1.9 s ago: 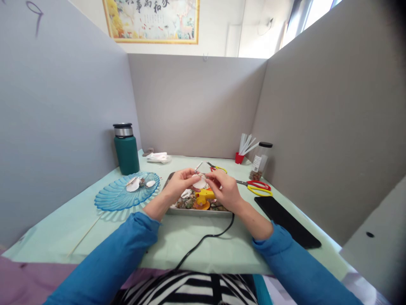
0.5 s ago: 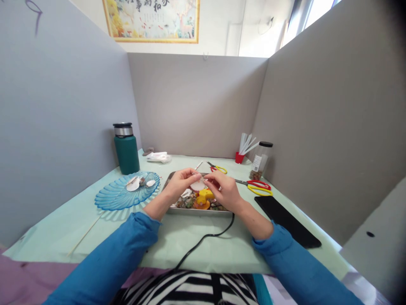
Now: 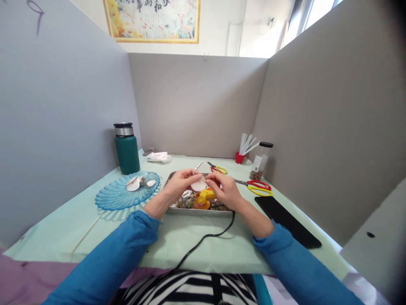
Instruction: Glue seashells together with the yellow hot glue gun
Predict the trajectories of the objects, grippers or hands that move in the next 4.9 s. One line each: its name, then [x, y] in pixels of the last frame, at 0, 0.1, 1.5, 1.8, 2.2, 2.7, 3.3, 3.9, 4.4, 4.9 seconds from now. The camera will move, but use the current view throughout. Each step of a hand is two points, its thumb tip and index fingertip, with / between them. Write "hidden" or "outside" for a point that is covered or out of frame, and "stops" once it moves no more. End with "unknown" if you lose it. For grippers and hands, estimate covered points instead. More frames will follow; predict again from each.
yellow hot glue gun: [207, 195] [207, 195] [205, 192] [204, 192] [204, 193] [217, 159] [220, 165] [217, 171] [213, 182] [210, 186]
pink and white glued shell piece: [199, 184] [201, 183] hidden hidden [129, 183] stops
left hand: [202, 177]/[201, 178] [203, 179]/[204, 176] [167, 162]/[166, 164] [129, 172]/[126, 174] [132, 174]/[130, 179] [183, 177]/[183, 178] [185, 187]/[188, 183] [184, 182]/[190, 181] [175, 164]/[176, 165] [143, 147]/[143, 146]
right hand: [208, 181]/[206, 183] [209, 180]/[208, 182] [212, 200]/[210, 192] [212, 199]/[210, 191] [211, 197]/[210, 191] [220, 169]/[219, 170] [217, 169]/[213, 171] [212, 178]/[214, 182] [211, 189]/[213, 185] [210, 190]/[209, 184]

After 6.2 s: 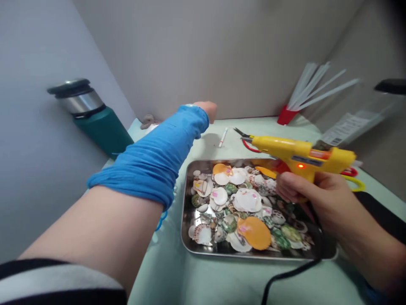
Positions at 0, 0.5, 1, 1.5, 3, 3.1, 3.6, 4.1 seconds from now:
yellow hot glue gun: [301, 157] [300, 185] [349, 204] [304, 190] [284, 192] [286, 194] [286, 195] [294, 195]
right hand: [281, 174]/[285, 181] [276, 211]/[274, 199] [308, 208]/[297, 187] [290, 205]/[287, 197] [285, 207]/[275, 190] [287, 210]/[275, 191] [284, 210]/[275, 191] [288, 214]/[279, 199]

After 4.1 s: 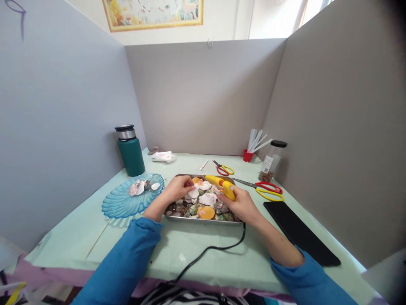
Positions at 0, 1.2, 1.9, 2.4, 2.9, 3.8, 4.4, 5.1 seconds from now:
yellow hot glue gun: [223, 186] [220, 178] [214, 184] [217, 182] [218, 181] [220, 179] [224, 174] [220, 180]
small pinkish white seashell: [193, 192] [197, 182] [194, 180] [192, 177] hidden hidden [208, 186] [194, 178]
left hand: [194, 188]/[194, 187] [200, 176]/[196, 178] [199, 176]/[194, 178] [193, 174]/[192, 174] [188, 186]/[191, 186] [192, 185]/[196, 185] [209, 190]/[208, 189] [197, 177]/[193, 177]
right hand: [218, 194]/[219, 191] [212, 187]/[212, 186] [211, 192]/[214, 192] [213, 189]/[214, 185] [215, 189]/[215, 185] [215, 187]/[216, 184] [216, 185]/[216, 182] [215, 189]/[215, 187]

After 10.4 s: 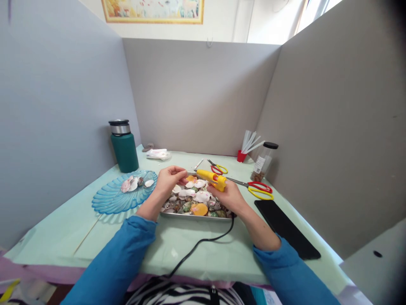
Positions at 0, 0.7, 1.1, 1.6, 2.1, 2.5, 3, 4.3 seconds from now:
yellow hot glue gun: [213, 179] [211, 180] [214, 178] [216, 174] [224, 170] [230, 168] [228, 168] [221, 172]
small pinkish white seashell: [188, 175] [189, 175] [188, 176] [193, 182] [194, 181] [195, 182] [195, 182] [201, 182]
large white shell cluster: [202, 197] [202, 197] [202, 197] [202, 197] [202, 197] [205, 194] [199, 188] [202, 192]
left hand: [189, 172]/[186, 172] [191, 173]/[187, 173] [190, 172]/[186, 172] [198, 182]/[195, 182] [198, 184]/[197, 180] [202, 199]/[202, 191] [199, 189]/[199, 185] [205, 183]/[204, 186]
right hand: [209, 187]/[209, 183] [208, 188]/[207, 183] [209, 186]/[209, 184] [209, 185]/[210, 182] [216, 180]/[217, 177] [218, 176]/[220, 174] [216, 177]/[218, 174] [209, 182]/[212, 179]

